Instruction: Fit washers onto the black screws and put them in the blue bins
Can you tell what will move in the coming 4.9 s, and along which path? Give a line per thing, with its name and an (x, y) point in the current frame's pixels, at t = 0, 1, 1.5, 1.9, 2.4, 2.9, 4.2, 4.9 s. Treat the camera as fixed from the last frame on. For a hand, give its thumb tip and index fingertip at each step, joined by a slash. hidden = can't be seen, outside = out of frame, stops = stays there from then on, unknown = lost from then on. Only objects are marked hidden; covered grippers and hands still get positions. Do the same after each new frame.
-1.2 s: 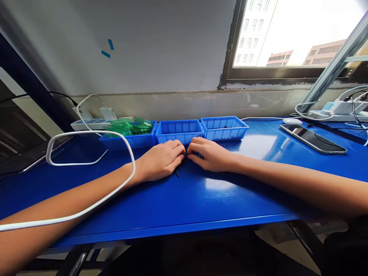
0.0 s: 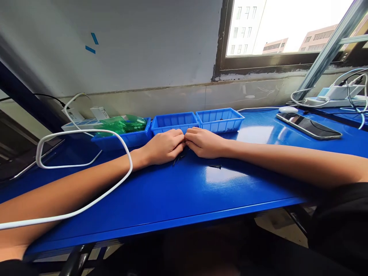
left hand: (183, 145)/(180, 147) (184, 137)/(183, 140) stops
right hand: (185, 142)/(186, 147) (187, 136)/(185, 137) (185, 134)/(187, 135) (186, 134)/(186, 134) (185, 135)/(184, 133) (185, 135)/(189, 139) (190, 123)/(192, 123) (194, 116)/(196, 120)

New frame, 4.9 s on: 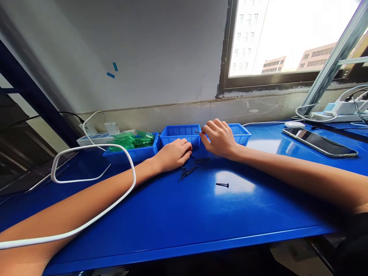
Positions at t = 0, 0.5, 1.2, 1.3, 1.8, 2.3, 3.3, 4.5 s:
pile of black screws: (188, 170) (188, 170) (188, 170) (188, 170) (188, 170) (188, 170) (192, 160) (183, 163)
left hand: (191, 152)/(189, 154) (191, 152)/(189, 154) (191, 152)/(189, 155) (191, 152)/(189, 155) (186, 145)/(184, 146) (150, 143)/(149, 139) (193, 162)/(195, 155) (186, 163)/(189, 165)
right hand: (201, 132)/(202, 136) (199, 133)/(202, 136) (201, 136)/(203, 136) (200, 137)/(200, 134) (198, 142)/(196, 137) (200, 140)/(199, 137) (190, 172)/(184, 153) (191, 165)/(190, 161)

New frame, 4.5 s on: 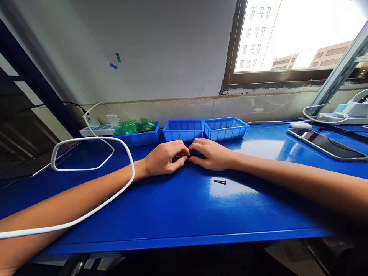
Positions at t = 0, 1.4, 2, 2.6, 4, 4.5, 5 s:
left hand: (184, 158)/(187, 159) (187, 154)/(187, 151) (186, 152)/(186, 154) (186, 154)/(185, 156) stops
right hand: (190, 160)/(188, 156) (192, 151)/(191, 153) (191, 154)/(190, 153) (191, 154)/(191, 153) (193, 150)/(191, 151) stops

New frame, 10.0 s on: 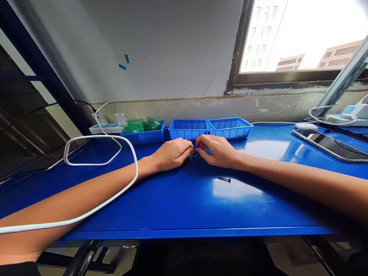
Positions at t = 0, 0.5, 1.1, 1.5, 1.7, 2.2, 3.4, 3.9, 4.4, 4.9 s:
black screw: (194, 148) (194, 149) (194, 149) (195, 147) (195, 146) (195, 147) (194, 146) (204, 129) (206, 128) (203, 129)
right hand: (198, 149)/(196, 147) (196, 151)/(193, 149) (196, 148)/(198, 148) (198, 146)/(195, 148) (199, 145)/(196, 146) (198, 146)/(196, 145) (197, 147)/(196, 147) (208, 128)/(206, 130) (209, 128)/(207, 129) (208, 131)/(204, 131)

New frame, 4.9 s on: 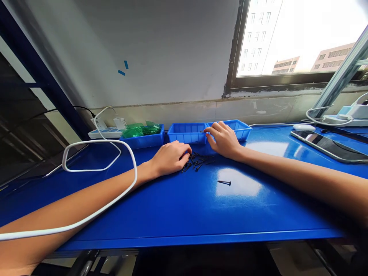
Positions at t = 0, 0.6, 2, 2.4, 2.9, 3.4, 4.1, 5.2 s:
right hand: (207, 134)/(203, 134) (205, 137)/(202, 134) (195, 152)/(192, 155) (195, 153)/(193, 155) (195, 152)/(194, 154) (194, 151)/(194, 154) (196, 149)/(195, 152) (210, 160)/(216, 164)

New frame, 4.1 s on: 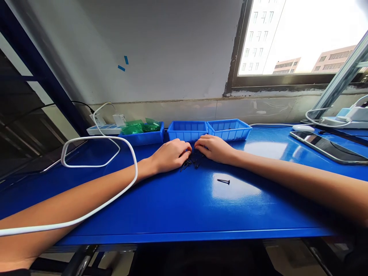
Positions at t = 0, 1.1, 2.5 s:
left hand: (189, 152)/(189, 155) (189, 152)/(189, 155) (213, 189)/(220, 181)
right hand: (196, 147)/(195, 150) (210, 158)/(216, 162) unknown

